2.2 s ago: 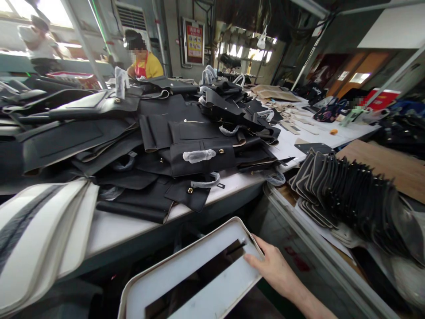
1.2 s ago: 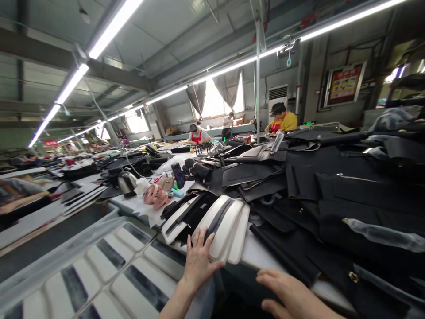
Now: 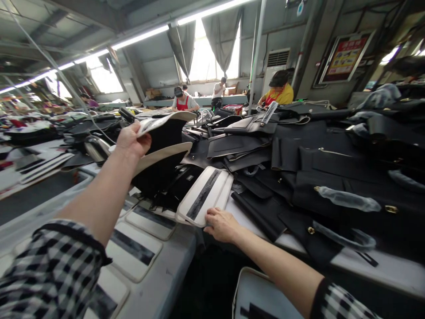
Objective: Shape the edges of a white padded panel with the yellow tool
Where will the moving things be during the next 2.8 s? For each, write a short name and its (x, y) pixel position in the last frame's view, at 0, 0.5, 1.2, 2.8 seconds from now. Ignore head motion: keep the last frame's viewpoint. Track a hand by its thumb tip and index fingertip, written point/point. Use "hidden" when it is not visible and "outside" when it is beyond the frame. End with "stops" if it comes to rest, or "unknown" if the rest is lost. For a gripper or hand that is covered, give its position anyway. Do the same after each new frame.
white padded panel with black stripe: (202, 177) (206, 166) hidden (371, 247)
white padded panel with black stripe: (191, 204) (181, 203) (187, 195) (186, 199)
right hand: (205, 230)/(207, 226) (224, 170)/(206, 179) unknown

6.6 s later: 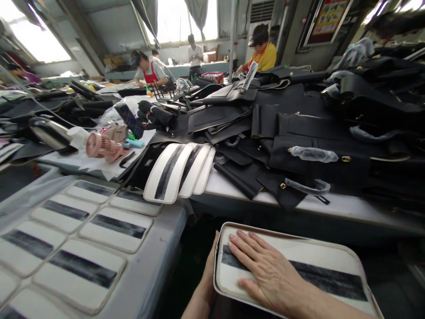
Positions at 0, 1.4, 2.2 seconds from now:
black bag body with white rimmed base: (292, 279) (297, 285) (301, 287)
white padded panel with black stripe: (292, 275) (301, 275) (304, 279)
left hand: (221, 230)/(238, 234) (223, 247)/(228, 237) (222, 249)/(223, 255)
right hand: (242, 281)/(230, 246) (245, 285)/(230, 251) (244, 289)/(230, 252)

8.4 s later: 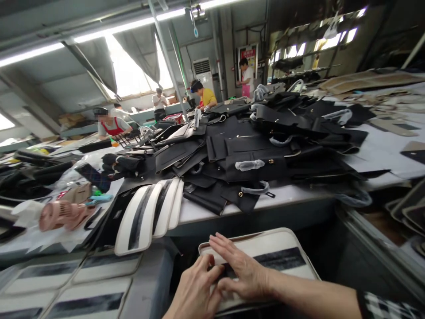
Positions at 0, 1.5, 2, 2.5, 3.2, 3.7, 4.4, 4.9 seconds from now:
black bag body with white rimmed base: (259, 276) hidden hidden (252, 258) (250, 252) (256, 253) (259, 251) (258, 250)
white padded panel with black stripe: (259, 268) hidden (259, 260) (256, 259) (252, 257) (256, 256) (261, 254) (259, 253)

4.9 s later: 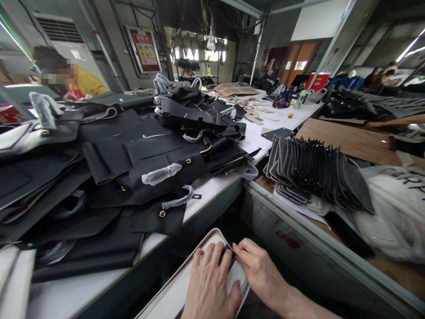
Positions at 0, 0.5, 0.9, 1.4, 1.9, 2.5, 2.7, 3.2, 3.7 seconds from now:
black bag body with white rimmed base: (193, 285) (191, 292) (195, 290) (193, 290) (190, 293) (182, 312) (182, 310) outside outside
white padded panel with black stripe: (196, 287) (195, 294) (197, 293) (196, 292) (193, 294) (185, 310) (185, 307) (189, 314) outside
left hand: (240, 281)/(235, 253) (237, 280)/(236, 248) (237, 281)/(233, 248) (239, 283)/(228, 249) (239, 284)/(229, 251) (195, 300)/(199, 278) (197, 294)/(202, 273) outside/(187, 304) outside/(193, 308)
right hand: (238, 251)/(230, 257) (238, 257)/(233, 263) (229, 247)/(229, 240) (224, 252)/(233, 252) (223, 254)/(232, 253) (225, 251)/(223, 250) (225, 248)/(221, 233) (224, 244)/(222, 227) (221, 297)/(206, 291)

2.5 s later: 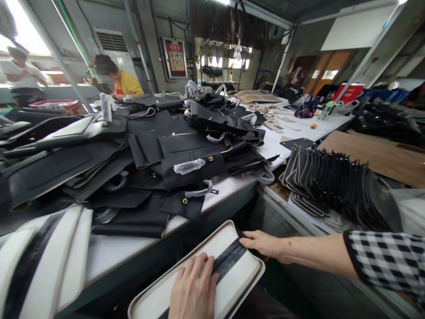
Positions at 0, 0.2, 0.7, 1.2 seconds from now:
black bag body with white rimmed base: (199, 282) (200, 280) (207, 295) (199, 303)
white padded panel with black stripe: (203, 279) (202, 278) (206, 283) (198, 293)
left hand: (211, 274)/(215, 257) (213, 270)/(217, 255) (199, 303)/(205, 275) (202, 308)/(210, 279)
right hand: (239, 241)/(235, 242) (239, 237)/(235, 227) (238, 235)/(235, 222) (233, 277)/(221, 268)

